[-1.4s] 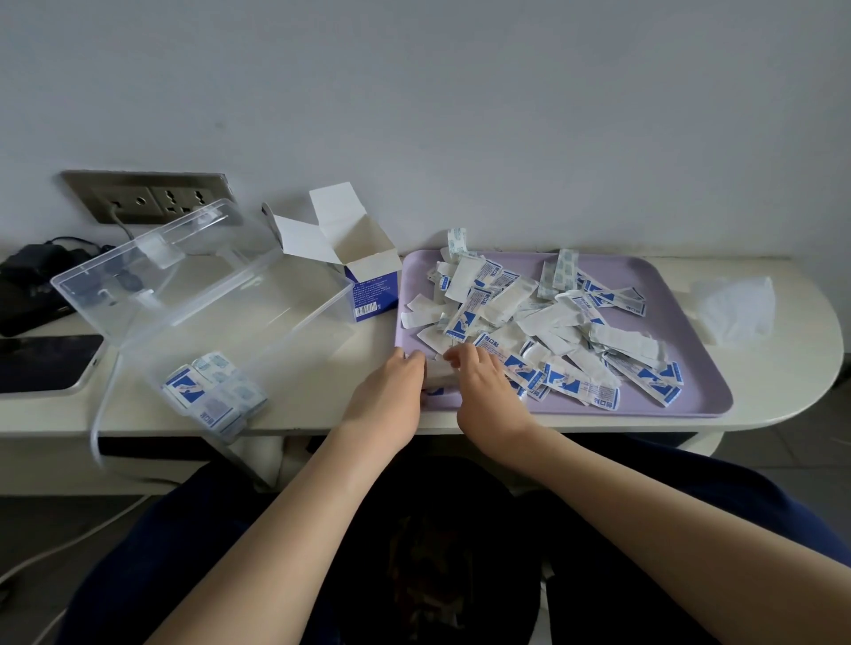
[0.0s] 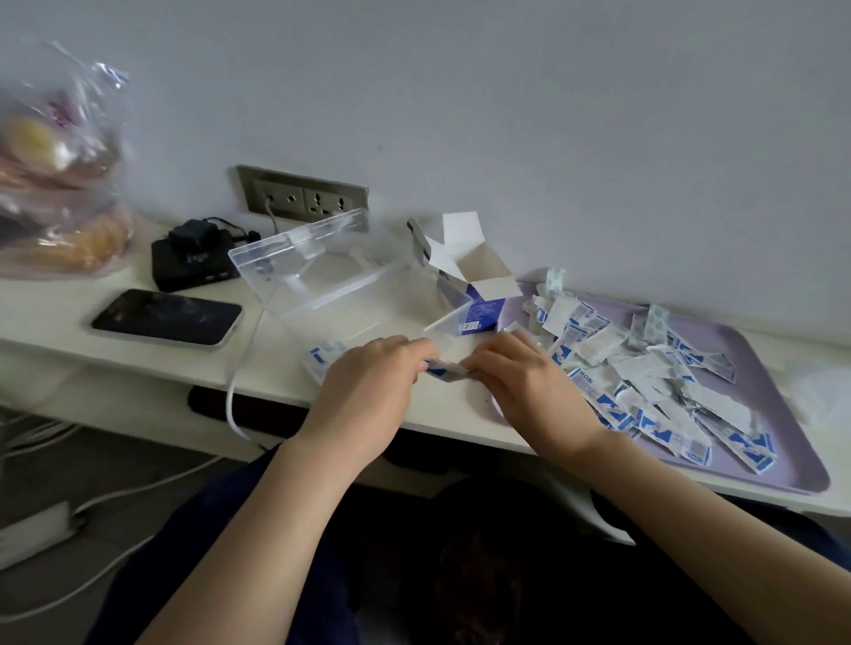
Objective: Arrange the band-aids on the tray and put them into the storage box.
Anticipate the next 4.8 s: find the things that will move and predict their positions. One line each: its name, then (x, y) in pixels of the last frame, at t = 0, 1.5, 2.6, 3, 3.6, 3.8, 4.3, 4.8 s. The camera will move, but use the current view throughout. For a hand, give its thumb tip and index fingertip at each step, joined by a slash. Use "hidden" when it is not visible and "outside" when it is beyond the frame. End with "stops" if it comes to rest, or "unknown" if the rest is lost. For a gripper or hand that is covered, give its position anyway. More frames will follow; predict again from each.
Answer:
stack of blue and white band-aids: (447, 370) (374, 351) (360, 356) stops
stack of white-backed band-aids: hidden hidden hidden hidden hidden (589, 377) (578, 365) (557, 349)
left hand: (413, 352)/(432, 360) (325, 338)/(310, 316) (401, 351)/(400, 340) (533, 385)/(522, 365) (582, 388)/(558, 363) (577, 380)/(563, 362) (570, 364)/(561, 360) (530, 348)/(531, 352)
right hand: (469, 363)/(460, 364) (362, 345)/(375, 345) (443, 365)/(431, 331) (561, 402)/(568, 351) (582, 394)/(601, 366) (591, 382)/(607, 368) (619, 375)/(590, 355) (591, 355)/(567, 346)

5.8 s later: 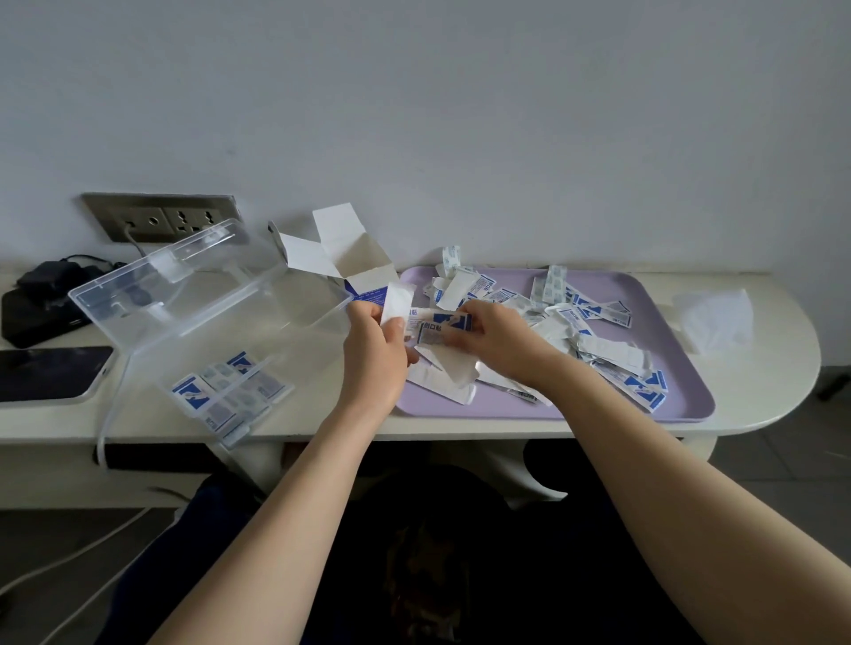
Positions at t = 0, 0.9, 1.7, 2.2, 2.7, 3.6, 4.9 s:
stack of white-backed band-aids: (420, 319) (454, 351) (447, 386) (442, 375) (441, 376) (426, 356) (175, 340)
left hand: (389, 313)/(385, 316) (445, 350)/(442, 340) (420, 381)/(427, 367) (412, 378)/(427, 366) (419, 376)/(434, 360) (395, 383)/(416, 367) (143, 348)/(155, 345)
right hand: (440, 330)/(461, 337) (448, 357)/(455, 353) (448, 388)/(442, 359) (463, 377)/(447, 345) (463, 385)/(438, 347) (457, 367)/(429, 359) (182, 321)/(207, 330)

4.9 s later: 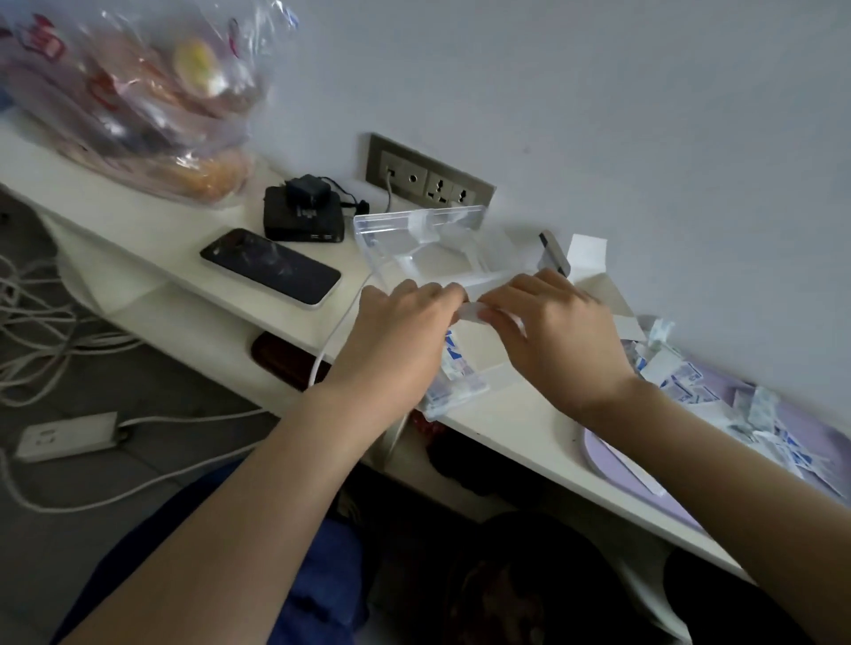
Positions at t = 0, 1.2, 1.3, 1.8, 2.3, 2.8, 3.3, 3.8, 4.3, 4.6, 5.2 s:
stack of white-backed band-aids: (472, 311) (463, 352) (463, 353) (461, 354) (454, 358) stops
left hand: (442, 305)/(454, 307) (438, 338)/(426, 316) (437, 337)/(425, 315) (430, 342)/(427, 317) (435, 337)/(424, 333) (580, 401)/(568, 383) (644, 435)/(630, 408) (649, 447)/(639, 419) (666, 368)/(641, 393) (652, 390)/(644, 401) (656, 411)/(659, 397)
right hand: (490, 298)/(493, 313) (473, 343)/(479, 343) (468, 348)/(472, 345) (463, 339)/(475, 350) (504, 312)/(500, 329) (648, 438)/(641, 417) (661, 453)/(684, 387) (673, 412)/(657, 391) (683, 420)/(660, 394) (661, 428)/(642, 402) (676, 446)/(671, 415)

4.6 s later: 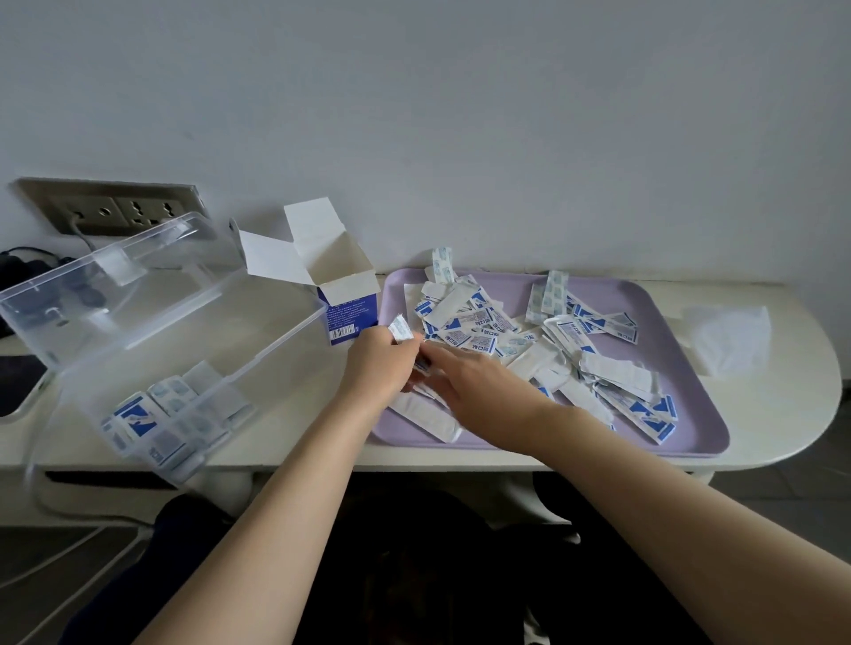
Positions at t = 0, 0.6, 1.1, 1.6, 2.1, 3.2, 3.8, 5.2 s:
stack of blue and white band-aids: (406, 334) (420, 347) (433, 324) (433, 332) (433, 349) (460, 374) (467, 382) (423, 384)
left hand: (416, 334)/(419, 347) (424, 355)/(429, 337) (425, 323)/(421, 306) (427, 337)/(422, 321) (438, 354)/(431, 323) (442, 382)/(462, 345) (437, 376)/(481, 328) (398, 388)/(412, 374)
right hand: (422, 373)/(406, 353) (462, 376)/(455, 346) (493, 344)/(489, 338) (464, 355)/(443, 357) (450, 354)/(437, 350) (462, 393)/(442, 362) (445, 400)/(442, 366) (441, 394)/(419, 364)

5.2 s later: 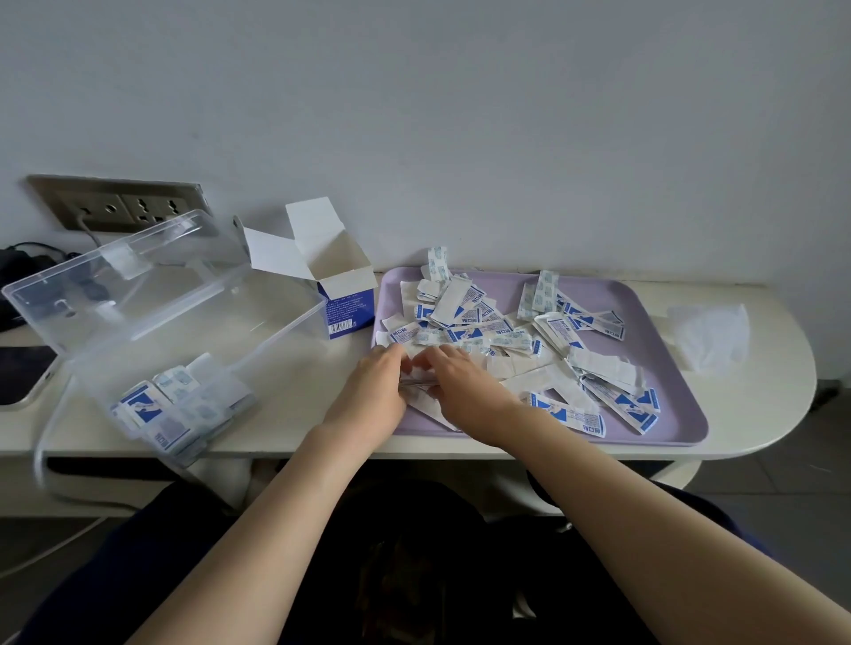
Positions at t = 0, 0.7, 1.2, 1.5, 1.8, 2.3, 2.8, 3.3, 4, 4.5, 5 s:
stack of blue and white band-aids: (418, 376) (417, 367) (411, 369) (391, 370) (374, 370) (287, 363) (179, 311) (237, 357) (233, 373) stops
left hand: (394, 379)/(407, 366) (384, 374)/(393, 349) (384, 371)/(390, 338) (363, 378)/(374, 359) (335, 374)/(349, 374) (235, 350)/(256, 352) (93, 360)/(92, 335) (117, 377)/(105, 358) (118, 377)/(109, 362) stops
right hand: (435, 386)/(415, 358) (440, 385)/(422, 351) (432, 368)/(408, 353) (407, 372)/(392, 362) (398, 363)/(367, 346) (302, 366)/(305, 364) (180, 300)/(205, 320) (221, 355)/(250, 348) (215, 364)/(237, 357) (184, 400)/(217, 359) (193, 376)/(218, 352)

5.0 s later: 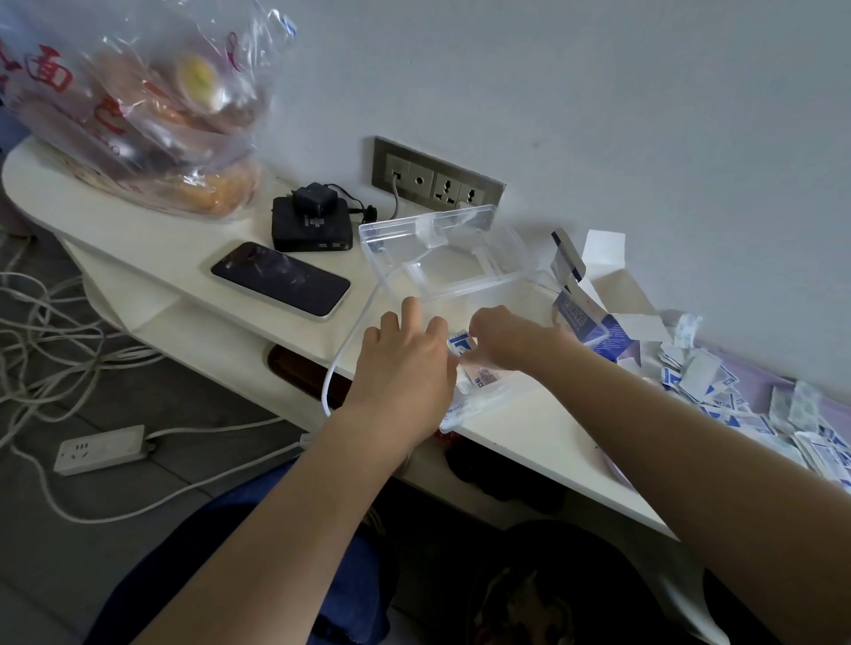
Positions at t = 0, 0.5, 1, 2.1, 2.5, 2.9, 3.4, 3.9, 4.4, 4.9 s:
small bunch of blue and white band-aids: hidden hidden (761, 422) (761, 422) (761, 422) (755, 415) (744, 424) (749, 416) (790, 417) (746, 433)
left hand: (453, 342)/(439, 325) (515, 389)/(504, 354) (505, 379)/(533, 340) (704, 452)/(689, 435) (675, 434)/(683, 396) (676, 448)/(690, 414) (680, 444)/(690, 414) (678, 440)/(686, 420) (696, 405)/(700, 352) (673, 409)/(667, 409)
right hand: (458, 352)/(473, 337) (518, 347)/(521, 330) (572, 390)/(557, 344) (729, 466)/(728, 421) (715, 436)/(734, 399) (697, 408)/(721, 394) (718, 406)/(714, 415) (706, 420)/(705, 419) (728, 406)/(731, 392) (687, 433)/(693, 419)

